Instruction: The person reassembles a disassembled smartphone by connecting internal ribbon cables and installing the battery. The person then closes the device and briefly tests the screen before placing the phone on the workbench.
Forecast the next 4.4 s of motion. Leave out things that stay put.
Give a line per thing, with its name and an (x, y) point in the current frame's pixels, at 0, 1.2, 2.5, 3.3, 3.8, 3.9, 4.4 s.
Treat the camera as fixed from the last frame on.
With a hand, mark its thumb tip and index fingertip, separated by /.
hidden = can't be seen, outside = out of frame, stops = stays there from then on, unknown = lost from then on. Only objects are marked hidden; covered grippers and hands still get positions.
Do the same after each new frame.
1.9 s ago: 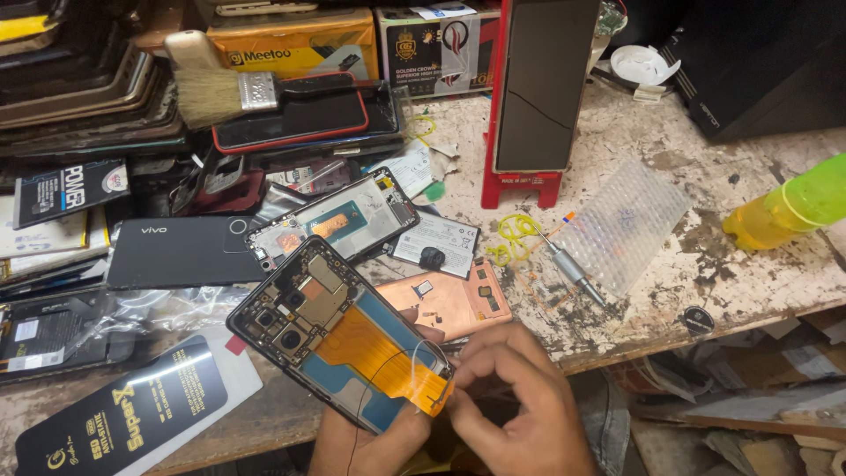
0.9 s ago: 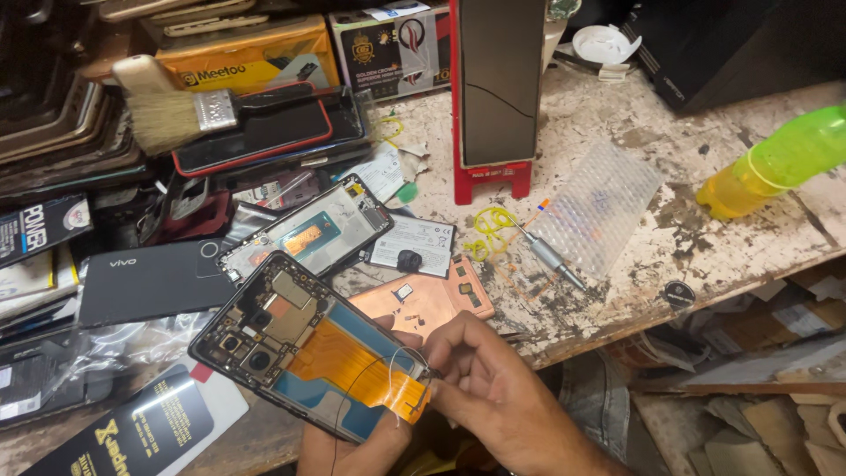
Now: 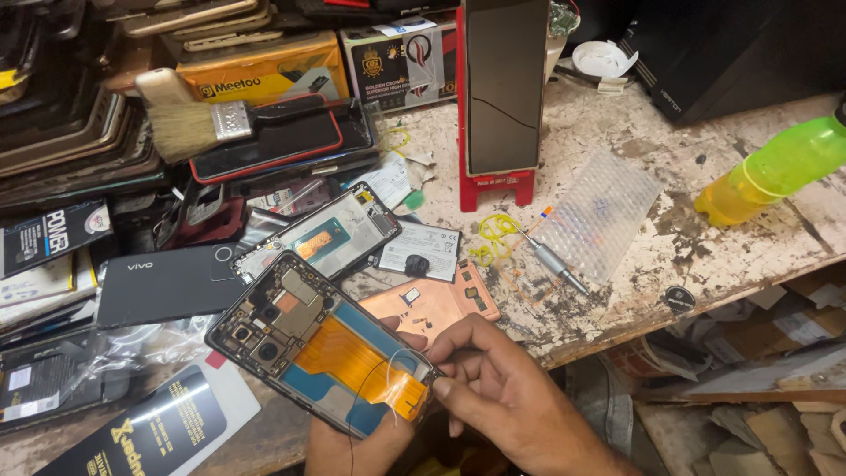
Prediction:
left hand: (398, 408)/(385, 326) (408, 403)/(381, 328) (401, 403)/(378, 331) (417, 381)/(381, 335) (411, 376)/(376, 328) (408, 378)/(377, 328) (418, 384)/(379, 326)

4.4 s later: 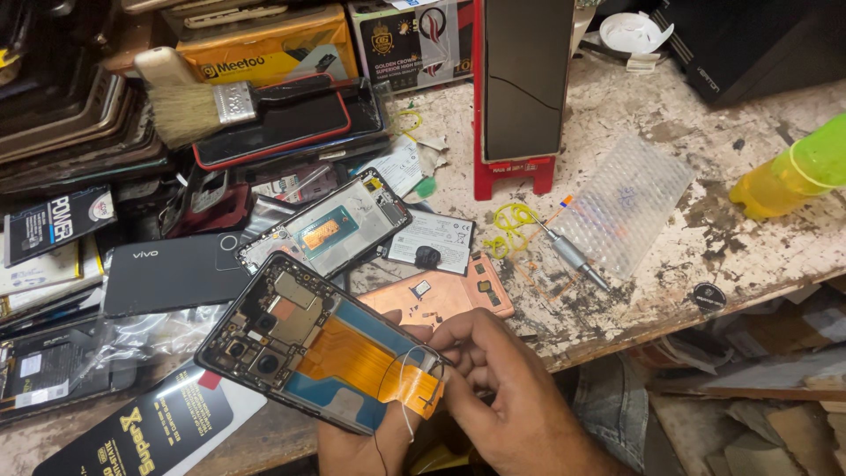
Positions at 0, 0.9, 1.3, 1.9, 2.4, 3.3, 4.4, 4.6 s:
opened smartphone with orange ribbon cable: (320, 345) (313, 346) (315, 341) (326, 336) (327, 324) (442, 376) (460, 429) (461, 428)
left hand: (427, 383)/(391, 321) (421, 379)/(380, 321) (412, 367)/(379, 318) (420, 366)/(390, 309) (413, 354)/(391, 303) (399, 414)/(419, 367) (449, 415)/(463, 362) (452, 419)/(463, 361)
right hand: (442, 379)/(437, 351) (440, 373)/(434, 344) (440, 371)/(433, 343) (438, 372)/(438, 342) (446, 371)/(448, 331) (535, 323)/(523, 291) (477, 370)/(484, 366) (481, 370)/(480, 366)

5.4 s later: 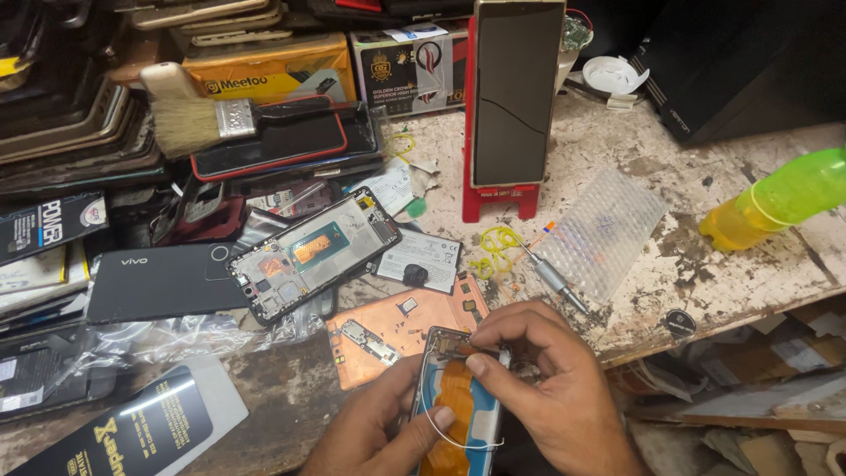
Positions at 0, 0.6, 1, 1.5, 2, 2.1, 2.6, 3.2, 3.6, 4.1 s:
left hand: (445, 414)/(455, 353) (447, 424)/(459, 363) (454, 425)/(458, 356) (452, 424)/(459, 358) (454, 429)/(457, 358) (454, 430)/(457, 358) (453, 429)/(456, 360) (453, 424)/(461, 356) (443, 408)/(452, 358) (442, 412)/(453, 345)
right hand: (477, 367)/(479, 346) (487, 394)/(495, 383) (487, 372)/(491, 349) (489, 384)/(493, 368) (486, 375)/(489, 349) (487, 377)/(487, 336) (488, 383)/(490, 372) (485, 380)/(487, 367) (496, 408)/(480, 370) (479, 408)/(472, 376)

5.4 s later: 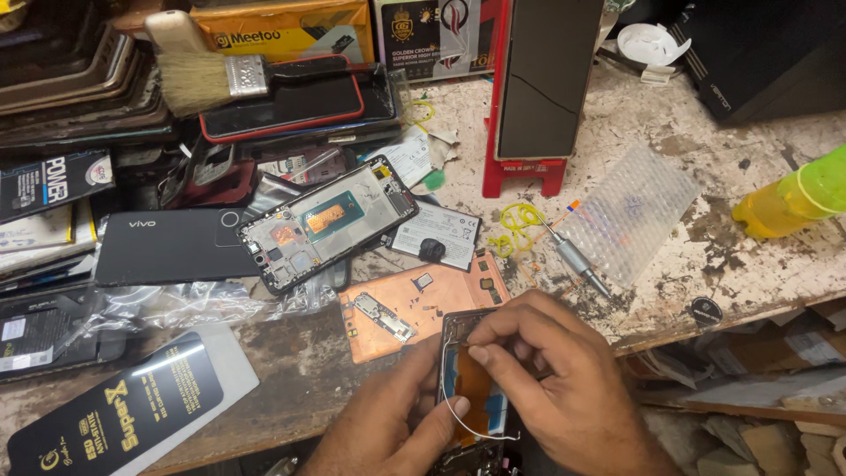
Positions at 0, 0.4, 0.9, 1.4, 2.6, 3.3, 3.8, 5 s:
right hand: (483, 354)/(483, 344) (482, 343)/(505, 320) (484, 346)/(485, 307) (479, 339)/(483, 309) (477, 349)/(493, 341) (480, 342)/(503, 315) (480, 340)/(493, 306) (480, 341)/(486, 317)

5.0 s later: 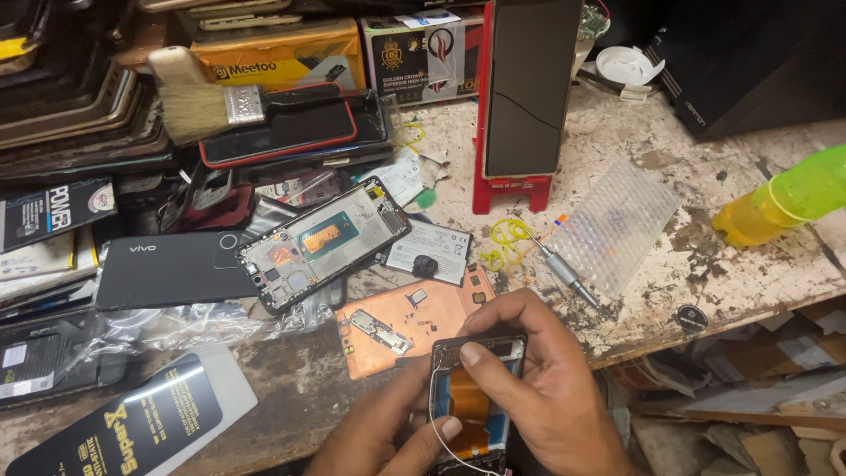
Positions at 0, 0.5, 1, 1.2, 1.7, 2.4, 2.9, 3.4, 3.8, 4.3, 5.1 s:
opened smartphone with orange ribbon cable: (471, 426) (472, 427) (475, 422) (474, 425) (472, 436) (373, 333) (246, 381) (264, 393) (281, 395) (311, 386) (311, 387)
silver phone battery with black pull tab: (428, 251) (428, 251) (428, 251) (428, 251) (428, 251) (428, 251) (428, 251) (371, 240) (369, 231) (402, 226) (384, 215)
left hand: (450, 427)/(452, 340) (449, 428)/(446, 351) (453, 430)/(446, 350) (452, 432)/(446, 352) (449, 435)/(448, 348) (289, 364)/(295, 316) (206, 403)/(175, 351) (219, 409)/(190, 358) (238, 410)/(211, 358) (278, 399)/(252, 328) (282, 406)/(255, 333)
right hand: (472, 353)/(476, 330) (472, 353)/(473, 338) (474, 355)/(490, 323) (468, 358)/(478, 322) (462, 358)/(457, 337) (486, 329)/(480, 301) (464, 279)/(469, 251) (382, 268)/(385, 198) (386, 248)/(379, 179) (432, 211)/(427, 175) (411, 234)/(392, 227)

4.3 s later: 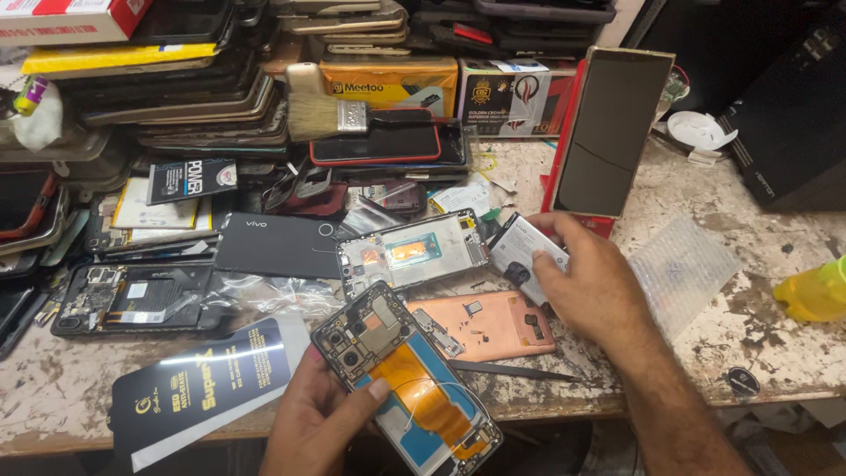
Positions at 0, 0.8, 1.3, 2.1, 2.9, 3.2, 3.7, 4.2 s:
opened smartphone with orange ribbon cable: (403, 386) (400, 388) (399, 390) (406, 394) (408, 390) (418, 394) (424, 391) (426, 396)
silver phone battery with black pull tab: (527, 258) (513, 246) (524, 240) (456, 317) (431, 411) (431, 417) (438, 417) (440, 417)
left hand: (376, 389)/(362, 322) (375, 397)/(360, 328) (376, 401)/(359, 330) (407, 419)/(372, 320) (401, 436)/(372, 311) (411, 426)/(389, 316) (410, 417)/(394, 322) (408, 407)/(399, 326)
right hand: (538, 254)/(537, 223) (514, 271)/(495, 262) (536, 267)/(502, 228) (473, 323)/(471, 257) (452, 400)/(434, 349) (453, 407)/(443, 355) (454, 397)/(460, 336) (454, 394)/(457, 365)

